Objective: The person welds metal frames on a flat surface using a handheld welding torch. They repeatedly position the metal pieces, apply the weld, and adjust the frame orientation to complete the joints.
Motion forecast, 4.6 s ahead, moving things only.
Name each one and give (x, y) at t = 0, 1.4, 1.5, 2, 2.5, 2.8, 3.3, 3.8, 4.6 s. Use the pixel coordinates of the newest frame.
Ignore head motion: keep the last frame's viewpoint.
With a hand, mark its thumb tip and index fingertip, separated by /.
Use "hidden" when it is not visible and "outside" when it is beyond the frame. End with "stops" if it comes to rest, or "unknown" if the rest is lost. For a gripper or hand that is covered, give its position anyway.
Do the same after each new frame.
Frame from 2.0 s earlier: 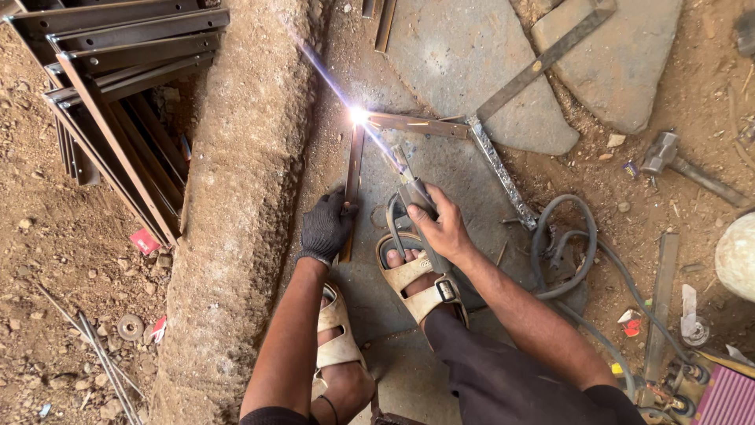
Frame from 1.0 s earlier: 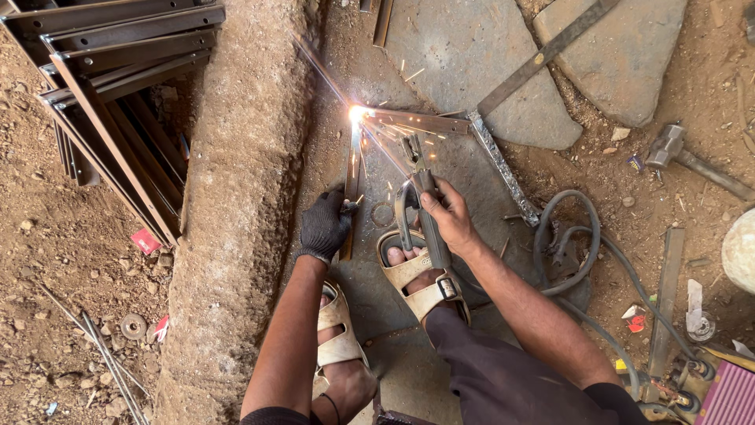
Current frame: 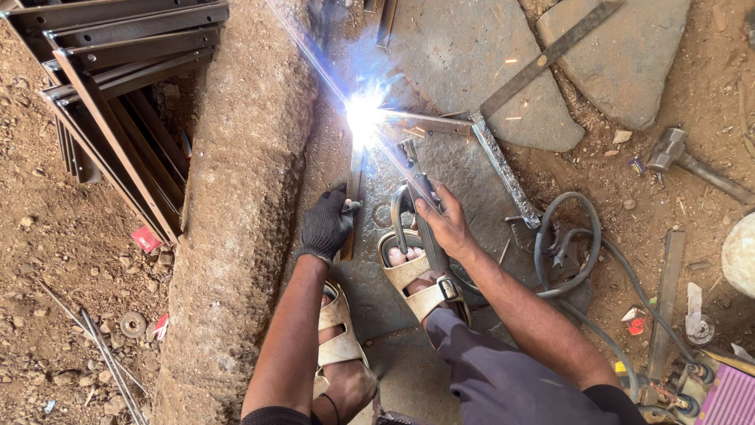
welding electrode holder: (421, 198) (410, 202) (410, 202) (410, 203) (410, 202) (411, 201) (413, 201) (414, 199) (552, 246)
L-shaped angle iron bracket: (357, 141) (359, 140) (359, 141) (361, 141) (362, 140) (362, 139) (364, 139) (364, 134) (362, 116)
left hand: (353, 205)/(348, 190) (353, 205)/(350, 198) (355, 207)/(348, 198) (357, 205)/(357, 197) (356, 203)/(353, 200) (356, 205)/(358, 201) (358, 203)/(355, 195) (356, 199)/(360, 197) (340, 179)/(327, 174)
right hand: (418, 202)/(416, 186) (405, 215)/(411, 187) (404, 214)/(412, 188) (403, 214)/(409, 191) (406, 213)/(415, 184) (406, 211)/(413, 184) (407, 212)/(414, 184) (405, 212)/(416, 179) (545, 252)/(559, 226)

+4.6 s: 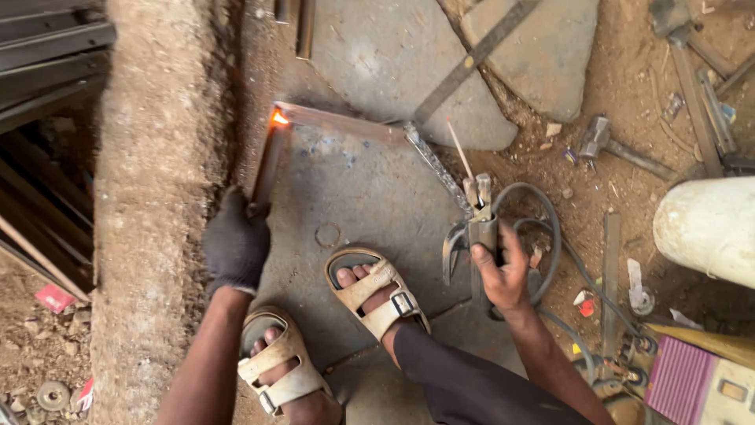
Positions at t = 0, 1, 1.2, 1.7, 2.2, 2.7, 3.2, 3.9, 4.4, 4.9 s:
welding electrode holder: (483, 236) (482, 235) (470, 233) (457, 219) (455, 215) (459, 216) (463, 218) (470, 213) stops
L-shaped angle iron bracket: (276, 130) (416, 131) (419, 131) (417, 134) (415, 136) (413, 135) stops
left hand: (262, 200)/(248, 197) (372, 217)/(375, 209) (378, 208)/(379, 199) (382, 208)/(382, 198) stops
right hand: (476, 244)/(486, 216) (478, 249)/(486, 223) (464, 243)/(469, 222) (451, 224)/(458, 207) (449, 221)/(456, 207) (451, 220)/(454, 210) (458, 217)/(461, 199) (466, 212)/(463, 203) (468, 213)/(461, 207) (463, 210)/(459, 201)

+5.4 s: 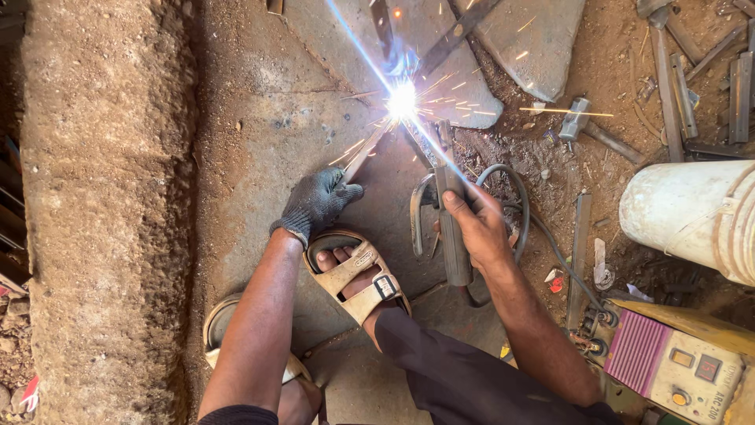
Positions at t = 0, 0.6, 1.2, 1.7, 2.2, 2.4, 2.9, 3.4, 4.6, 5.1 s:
welding electrode holder: (451, 196) (449, 196) (451, 197) (452, 199) (498, 211) (517, 210) (514, 215) (471, 161) (489, 173) (480, 177)
L-shaped angle iron bracket: (395, 112) (396, 112) (400, 108) (401, 110) (378, 23) outside outside outside stops
left hand: (362, 192)/(351, 182) (361, 192)/(347, 188) (362, 191)/(355, 181) (365, 191)/(352, 183) (357, 136)/(321, 109) (330, 9)/outside outside (92, 45)/outside outside (275, 158)/(270, 163)
right hand: (447, 198)/(442, 186) (447, 194)/(441, 184) (447, 197)/(440, 193) (452, 199)/(448, 190) (494, 213)/(498, 198) (512, 212)/(516, 201) (512, 210)/(512, 202) (466, 164)/(468, 156) (484, 175)/(493, 153) (477, 182)/(481, 162)

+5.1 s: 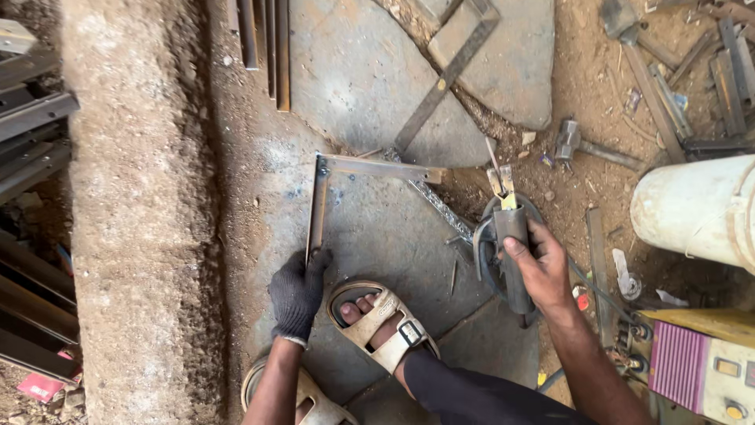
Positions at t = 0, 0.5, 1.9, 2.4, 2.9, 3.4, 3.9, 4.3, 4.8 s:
welding electrode holder: (511, 236) (500, 241) (390, 236) (368, 229) (364, 229) (364, 231) (363, 233) stops
L-shaped angle iron bracket: (322, 172) (307, 181) (303, 190) (301, 192) stops
left hand: (322, 250)/(318, 253) (317, 253)/(309, 262) (322, 268)/(297, 272) (321, 266)/(299, 269) stops
right hand: (509, 242)/(510, 220) (500, 246)/(498, 225) (383, 266)/(393, 216) (354, 268)/(382, 215) (349, 270)/(379, 216) (352, 269)/(377, 216) (349, 270)/(376, 217) (344, 277)/(373, 221) (344, 278)/(372, 223)

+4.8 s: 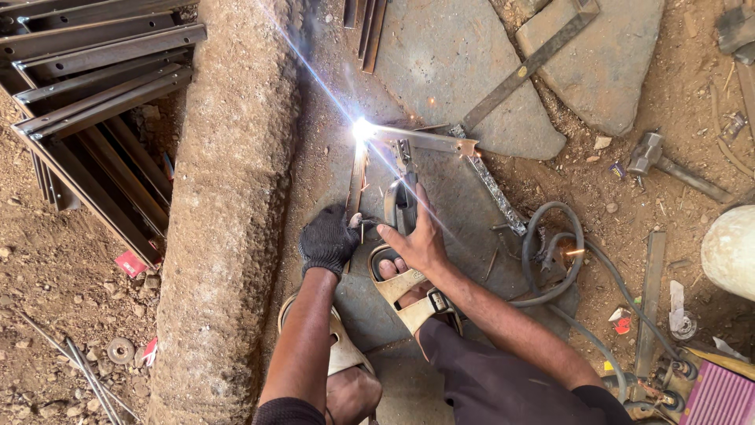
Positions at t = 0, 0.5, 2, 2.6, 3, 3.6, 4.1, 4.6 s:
welding electrode holder: (406, 194) (407, 194) (432, 193) (424, 195) stops
L-shaped angle iron bracket: (361, 144) (363, 144) (372, 142) stops
left hand: (362, 217)/(344, 210) (365, 218)/(346, 209) (372, 215)/(353, 214) (373, 215)/(357, 214) (377, 218)/(357, 214) (374, 216)/(362, 210) stops
right hand: (383, 230)/(422, 186) (383, 232)/(423, 187) (423, 214)/(445, 179) (420, 216)/(437, 177) (422, 217)/(440, 179) (422, 220)/(437, 180) stops

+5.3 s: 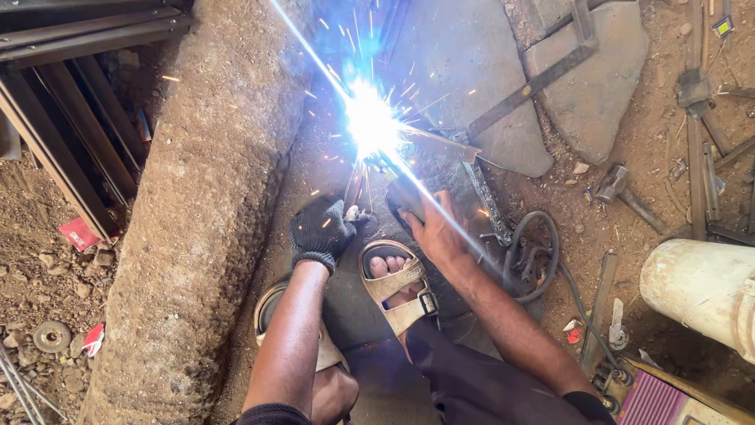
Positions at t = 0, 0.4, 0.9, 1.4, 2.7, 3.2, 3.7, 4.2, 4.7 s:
welding electrode holder: (405, 192) (407, 195) (411, 196) (410, 193) (461, 248) (461, 254) (461, 254) (517, 224) (503, 211)
L-shaped angle iron bracket: (369, 138) (370, 140) (368, 137) (369, 136) (390, 120) (387, 102) (456, 156) (471, 154) (470, 149)
left hand: (356, 209)/(342, 210) (358, 209)/(342, 208) (360, 210)/(340, 210) (357, 208)/(341, 206) (363, 198)/(344, 191) (376, 192)/(355, 185) (409, 228)/(405, 229) (420, 225)/(416, 221) (426, 220)/(419, 218)
right hand: (406, 219)/(420, 188) (405, 218)/(423, 182) (408, 219)/(427, 185) (408, 218)/(425, 181) (461, 259)/(458, 252) (461, 264)/(458, 254) (460, 270)/(455, 265) (503, 255)/(528, 229) (491, 239)/(517, 219)

